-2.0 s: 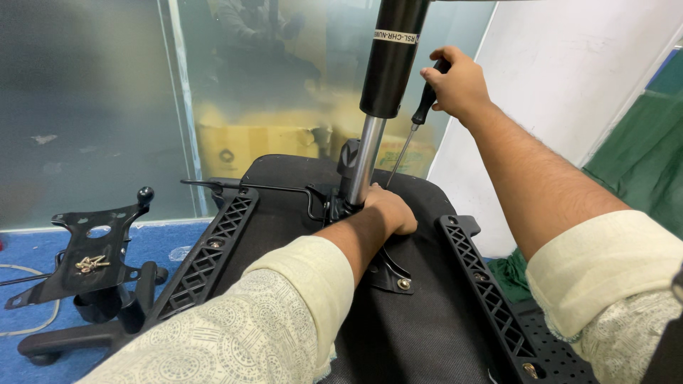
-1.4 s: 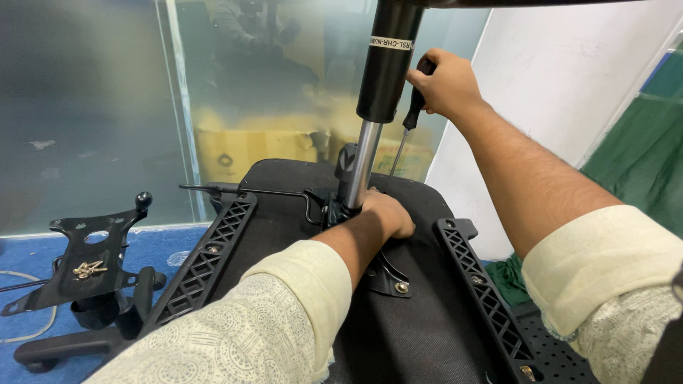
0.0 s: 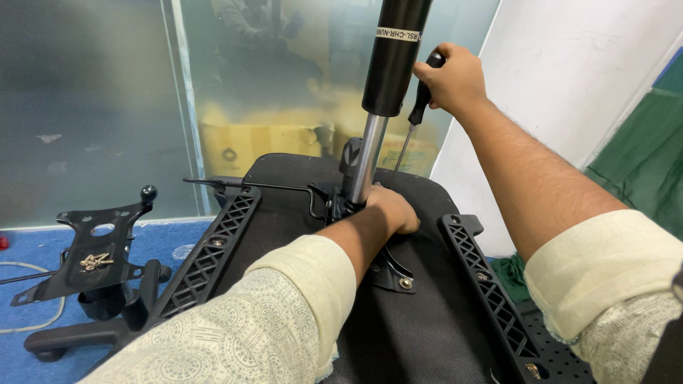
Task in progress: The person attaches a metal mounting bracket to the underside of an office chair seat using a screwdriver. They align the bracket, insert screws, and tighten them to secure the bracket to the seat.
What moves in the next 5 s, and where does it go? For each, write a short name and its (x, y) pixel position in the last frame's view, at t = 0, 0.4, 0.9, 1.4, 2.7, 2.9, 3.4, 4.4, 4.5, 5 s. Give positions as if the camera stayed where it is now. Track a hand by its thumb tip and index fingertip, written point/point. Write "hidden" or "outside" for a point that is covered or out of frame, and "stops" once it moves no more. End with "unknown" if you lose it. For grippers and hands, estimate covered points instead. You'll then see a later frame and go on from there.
black-handled screwdriver: (415, 117) (413, 115) (459, 113) (465, 139) (442, 294) stops
left hand: (415, 220)/(397, 207) (411, 218)/(397, 209) (407, 222)/(399, 215) (433, 284)/(406, 264) (318, 203)/(312, 214) (324, 200)/(321, 213) (327, 200)/(327, 212) (236, 198)/(240, 204) (194, 198)/(200, 199) (93, 252)/(95, 238)
right hand: (417, 66)/(430, 65) (418, 64)/(425, 57) (481, 42)/(492, 48) (468, 89)/(474, 100) (384, 177)/(380, 154) (361, 178)/(361, 162) (343, 168)/(354, 189) (358, 175)/(357, 164) (361, 176)/(357, 169) (351, 178)/(350, 184)

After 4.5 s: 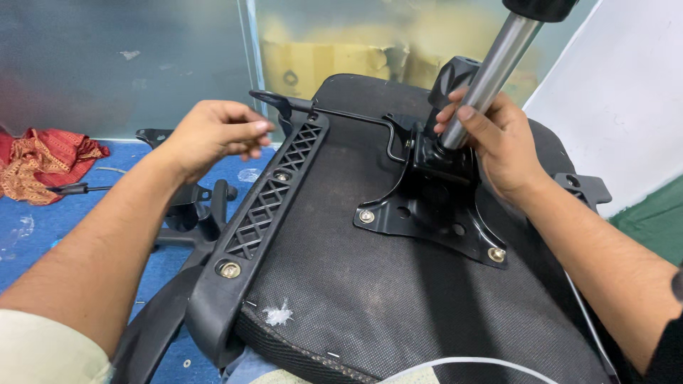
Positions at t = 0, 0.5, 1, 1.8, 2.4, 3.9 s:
brass screw with washer: hidden hidden (178, 179) (274, 58) (388, 90) (390, 110)
left hand: (260, 128)/(266, 130) (172, 177)/(172, 164) (180, 176)/(181, 171) (270, 50)/(271, 57) (393, 85)/(385, 90) (394, 106)/(387, 111)
right hand: (461, 109)/(453, 100) (445, 112)/(441, 120) (446, 110)/(439, 119) (443, 92)/(446, 100) (440, 79)/(450, 109) (445, 82)/(457, 112)

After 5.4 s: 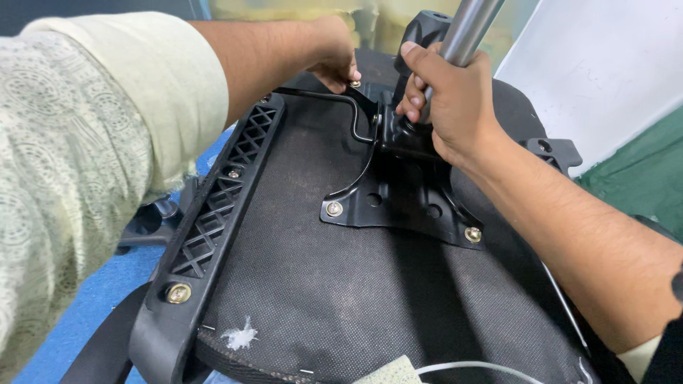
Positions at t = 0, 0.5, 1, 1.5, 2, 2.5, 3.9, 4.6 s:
black-handled screwdriver: (547, 272) (547, 272) (547, 272) (547, 272) (547, 272) (547, 272) outside hidden
left hand: (358, 79)/(348, 83) (361, 79)/(345, 86) (362, 78)/(347, 87) (353, 86)/(338, 90) (356, 84)/(341, 86) (353, 78)/(350, 86) (486, 233)/(477, 220) (369, 208)/(377, 183)
right hand: (407, 48)/(424, 79) (403, 50)/(421, 81) (403, 56)/(417, 80) (407, 68)/(406, 77) (476, 82)/(468, 78) (490, 150)/(512, 146) outside outside

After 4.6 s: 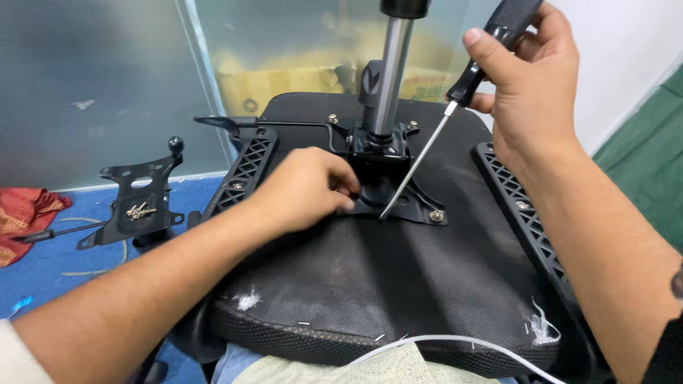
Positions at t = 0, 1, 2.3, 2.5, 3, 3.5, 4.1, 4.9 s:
black-handled screwdriver: (462, 91) (315, 73) (281, 75) (275, 75) (269, 64) (273, 67) stops
brass screw with washer: hidden (321, 206) (321, 211) (321, 211) (321, 210) (311, 218) (310, 215) (325, 207)
left hand: (350, 206)/(354, 187) (317, 208)/(318, 200) (317, 208)/(316, 200) (319, 207)/(316, 200) (318, 203)/(316, 198) (310, 123)/(312, 107) (317, 121)/(313, 108) (325, 204)/(318, 192)
right hand: (475, 34)/(512, 2) (323, 7)/outside (285, 16)/outside (272, 13)/outside outside (249, 2)/outside outside outside

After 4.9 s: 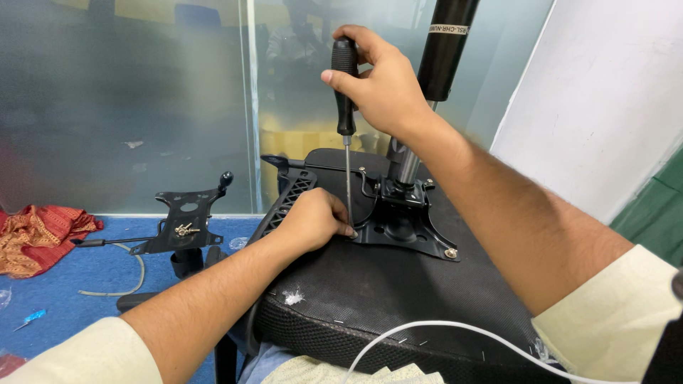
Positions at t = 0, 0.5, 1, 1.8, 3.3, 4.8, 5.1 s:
black-handled screwdriver: (346, 125) (343, 126) (336, 127) (346, 124) (383, 190) (363, 165) (370, 184)
left hand: (349, 234)/(343, 224) (345, 229)/(343, 221) (345, 229)/(343, 224) (347, 237)/(342, 228) (299, 140)/(303, 135) (324, 232)/(333, 226) (334, 235)/(340, 230)
right hand: (326, 79)/(338, 35) (319, 84)/(332, 37) (312, 74)/(310, 42) (322, 68)/(336, 38) (372, 211)/(366, 198) (350, 137)/(362, 170) (364, 186)/(354, 171)

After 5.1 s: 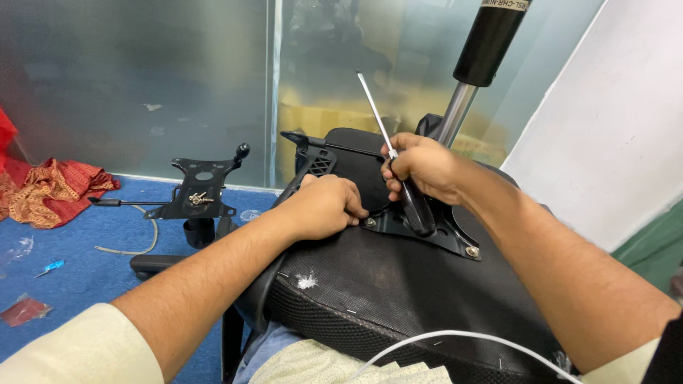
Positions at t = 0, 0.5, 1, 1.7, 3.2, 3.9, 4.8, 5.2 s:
black-handled screwdriver: (399, 169) (406, 140) (415, 105) (390, 115) (378, 116) (376, 107) stops
left hand: (356, 219)/(362, 215) (370, 160)/(375, 152) (360, 214)/(366, 205) (364, 220)/(365, 214) (376, 193)/(387, 194) (375, 187)/(385, 188) (381, 185)/(385, 190) (380, 184)/(385, 191)
right hand: (393, 171)/(382, 153) (454, 89)/(413, 112) (427, 24)/(413, 29) (393, 37)/(381, 32) (354, 47)/(369, 22) (368, 34)/(367, 8) (375, 29)/(365, 1) (362, 39)/(375, 10)

